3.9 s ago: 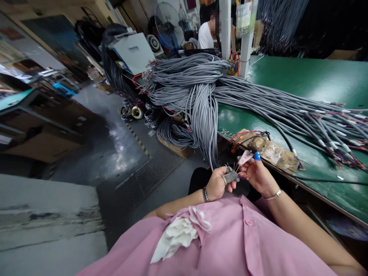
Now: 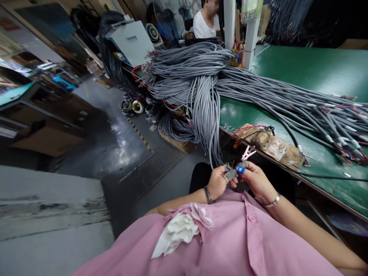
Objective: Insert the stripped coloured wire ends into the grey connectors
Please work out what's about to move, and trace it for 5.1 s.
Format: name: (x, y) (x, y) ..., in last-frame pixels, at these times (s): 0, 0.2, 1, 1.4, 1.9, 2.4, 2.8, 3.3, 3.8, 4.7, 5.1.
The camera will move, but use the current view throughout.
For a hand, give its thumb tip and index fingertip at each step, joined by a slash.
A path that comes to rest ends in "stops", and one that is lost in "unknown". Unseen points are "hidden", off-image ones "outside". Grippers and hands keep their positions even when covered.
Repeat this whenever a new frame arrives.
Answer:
grey cable with coloured wire ends: (231, 173) (229, 169) (234, 166) (236, 168) (234, 167) (235, 167) (233, 170) (235, 167) (230, 166) (229, 167) (233, 166)
left hand: (235, 171)/(235, 176) (232, 166)/(234, 172) (241, 165)/(240, 169) (244, 168)/(242, 172) (240, 166)/(239, 171) (240, 165)/(239, 171) (239, 168)/(238, 174) (240, 165)/(239, 170) (233, 163)/(234, 169) (233, 164)/(233, 169) (238, 164)/(236, 168)
right hand: (238, 168)/(240, 170) (239, 170)/(241, 172) (258, 148)/(246, 156) (259, 147)/(246, 153) (255, 151)/(248, 155) (257, 147)/(245, 152) (256, 150)/(247, 156) (256, 149)/(248, 153) (251, 151)/(245, 154) (262, 148)/(246, 152) (253, 150)/(247, 156)

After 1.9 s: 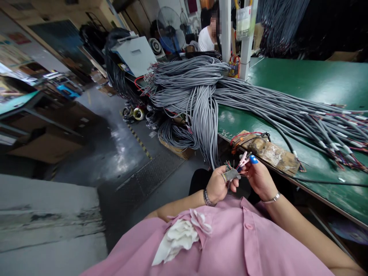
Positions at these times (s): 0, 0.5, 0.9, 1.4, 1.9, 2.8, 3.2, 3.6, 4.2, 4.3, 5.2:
grey cable with coloured wire ends: (231, 173) (232, 173) (230, 176) (232, 173) (228, 172) (227, 173) (230, 172) (232, 173) (230, 169) (231, 169) (224, 192)
left hand: (237, 171)/(236, 177) (237, 171)/(237, 177) (236, 174)/(236, 180) (237, 170)/(236, 176) (231, 169)/(231, 175) (230, 169)/(230, 175) (235, 170)/(233, 174) (236, 172)/(235, 176) (232, 169)/(230, 169) (233, 169)/(231, 169) (230, 196)/(231, 192)
right hand: (251, 157)/(244, 161) (253, 153)/(242, 158) (252, 156)/(244, 161) (252, 155)/(245, 159) (248, 157)/(242, 159) (258, 154)/(243, 157) (249, 156)/(244, 162) (250, 157)/(244, 158) (251, 155)/(244, 160) (251, 155)/(244, 160) (253, 171)/(248, 171)

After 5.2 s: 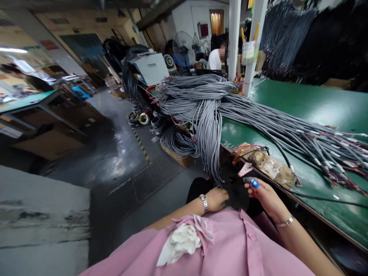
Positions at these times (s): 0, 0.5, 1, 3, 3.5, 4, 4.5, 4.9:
bunch of grey cables with white labels: hidden hidden (268, 132) hidden (172, 148) (194, 158) (184, 157) (192, 180)
left hand: (228, 205)/(229, 202) (236, 149)/(238, 145) (259, 131)/(262, 123) unknown

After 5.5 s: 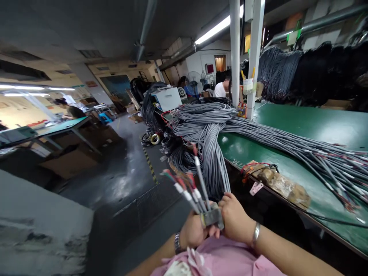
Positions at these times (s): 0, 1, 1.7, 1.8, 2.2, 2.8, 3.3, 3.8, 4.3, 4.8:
bunch of grey cables with white labels: (204, 209) (210, 212) (215, 197) (208, 200) (187, 200) (220, 198) (225, 202) (227, 195) (231, 199) (238, 215)
grey cable with coloured wire ends: hidden (223, 183) (249, 205) (247, 204) (242, 203) (235, 200) (238, 205) (240, 200) (243, 204) (246, 213)
left hand: (217, 208)/(217, 220) (224, 220)/(225, 221) (230, 202)/(229, 205) (223, 207)/(219, 212) (200, 205)/(195, 210) (233, 196)/(238, 199) (241, 202)/(240, 213) (242, 197)/(242, 205) (247, 204)/(244, 211) (252, 224)/(244, 222)
right hand: (218, 224)/(219, 217) (224, 187)/(219, 185) (250, 214)/(243, 215) unknown

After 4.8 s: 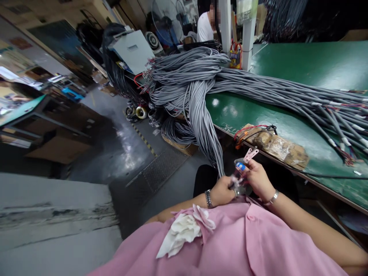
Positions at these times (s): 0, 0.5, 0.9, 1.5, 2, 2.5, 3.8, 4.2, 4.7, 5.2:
bunch of grey cables with white labels: (231, 185) (221, 172) (218, 170) (215, 167) (222, 171) (219, 167) (228, 155) (231, 157) (226, 160) (229, 158)
grey cable with coloured wire ends: (240, 182) (231, 178) (229, 176) (227, 172) (233, 177) (230, 174) (237, 169) stops
left hand: (245, 192)/(237, 190) (238, 177)/(233, 181) (233, 173)/(232, 180) (230, 167)/(232, 174) (240, 176)/(235, 182) (236, 171)/(233, 178) (242, 169)/(238, 172) (244, 171)/(239, 173) stops
right hand: (238, 167)/(238, 166) (233, 171)/(236, 174) (235, 169)/(234, 174) (237, 169)/(239, 173) (236, 169)/(238, 172) (236, 168)/(236, 169) (260, 151)/(247, 158) (259, 149)/(247, 153) stops

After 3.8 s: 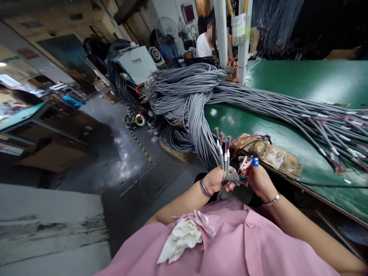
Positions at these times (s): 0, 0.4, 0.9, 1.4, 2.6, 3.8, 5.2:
bunch of grey cables with white labels: (225, 164) (228, 166) (224, 168) (226, 166) (224, 167) (223, 169) (217, 172)

